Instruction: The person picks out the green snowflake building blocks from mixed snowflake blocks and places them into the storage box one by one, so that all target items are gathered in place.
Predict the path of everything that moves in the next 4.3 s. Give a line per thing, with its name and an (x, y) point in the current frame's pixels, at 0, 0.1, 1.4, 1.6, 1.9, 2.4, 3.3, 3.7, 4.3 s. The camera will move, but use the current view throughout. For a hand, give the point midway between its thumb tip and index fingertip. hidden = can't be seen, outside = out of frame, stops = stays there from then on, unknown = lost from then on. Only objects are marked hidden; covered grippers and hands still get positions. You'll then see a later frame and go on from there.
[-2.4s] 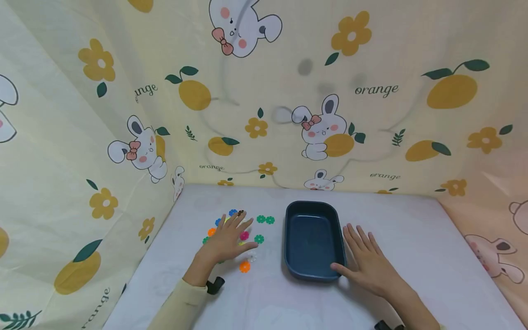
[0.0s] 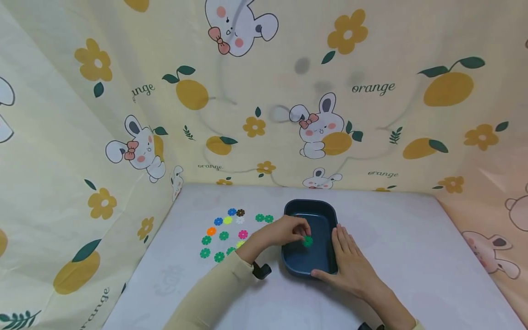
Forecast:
green snowflake block: (307, 242) (311, 246) (317, 260) stops
green snowflake block: (269, 218) (269, 218) (269, 218) (269, 218) (269, 218) (268, 219) (287, 212) (308, 227) (317, 244)
left hand: (311, 237) (316, 241) (308, 220) (294, 208) (278, 213) (273, 218) (291, 209) (312, 223) (323, 238)

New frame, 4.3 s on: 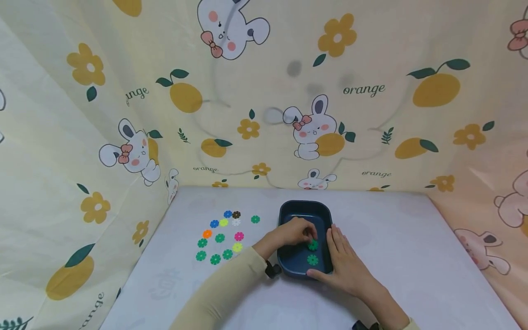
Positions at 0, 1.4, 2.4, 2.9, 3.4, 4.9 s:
green snowflake block: (255, 219) hidden (257, 219) (278, 208) (300, 222) (311, 238)
left hand: (318, 239) (277, 209) (263, 216) (282, 206) (304, 219) (314, 226)

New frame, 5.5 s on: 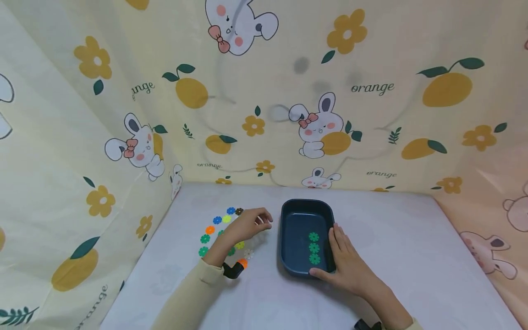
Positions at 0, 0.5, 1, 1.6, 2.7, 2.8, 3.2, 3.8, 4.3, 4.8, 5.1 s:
green snowflake block: (230, 251) (230, 251) (230, 250) (231, 250) (272, 221) (279, 219) (294, 216) (307, 220) (311, 224) stops
left hand: (276, 224) (241, 241) (235, 249) (237, 250) (277, 219) (283, 216) (299, 213) (311, 216) (315, 221) (318, 220) (312, 214)

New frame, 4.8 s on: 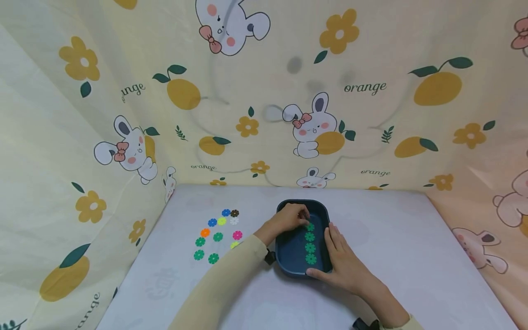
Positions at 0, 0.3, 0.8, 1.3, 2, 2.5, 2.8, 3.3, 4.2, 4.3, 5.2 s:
green snowflake block: (218, 237) (218, 237) (218, 237) (218, 237) (217, 236) (222, 232) (230, 228) (259, 226) (299, 248) (299, 249) (297, 256)
left hand: (313, 220) (307, 214) (277, 211) (244, 219) (224, 235) (227, 230) (235, 227) (263, 225) (304, 244) (305, 245) (304, 251)

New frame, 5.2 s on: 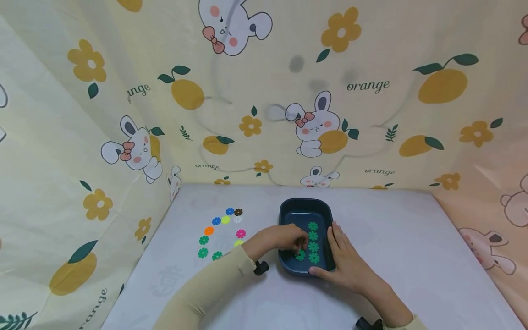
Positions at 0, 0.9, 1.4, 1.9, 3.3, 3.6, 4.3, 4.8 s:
green snowflake block: (217, 256) (217, 256) (217, 256) (217, 256) (268, 232) (289, 231) (301, 242) (300, 243)
left hand: (308, 250) (273, 234) (237, 245) (223, 255) (272, 229) (294, 228) (308, 236) (308, 238)

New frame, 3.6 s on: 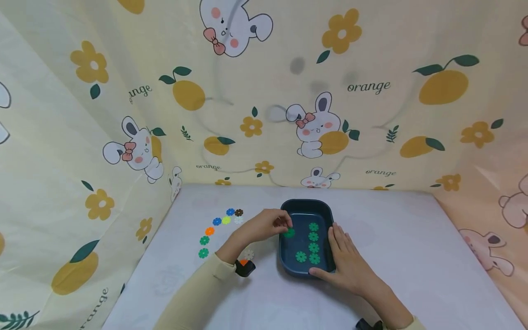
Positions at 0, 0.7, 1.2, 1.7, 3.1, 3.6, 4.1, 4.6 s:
green snowflake block: (290, 232) (301, 242) stops
green snowflake block: (203, 253) (203, 253) (203, 253) (203, 253) (203, 253) (203, 252) (208, 249) (232, 238)
left hand: (294, 229) (308, 236) (308, 238) (299, 229) (212, 249) (211, 252) (214, 248) (238, 236)

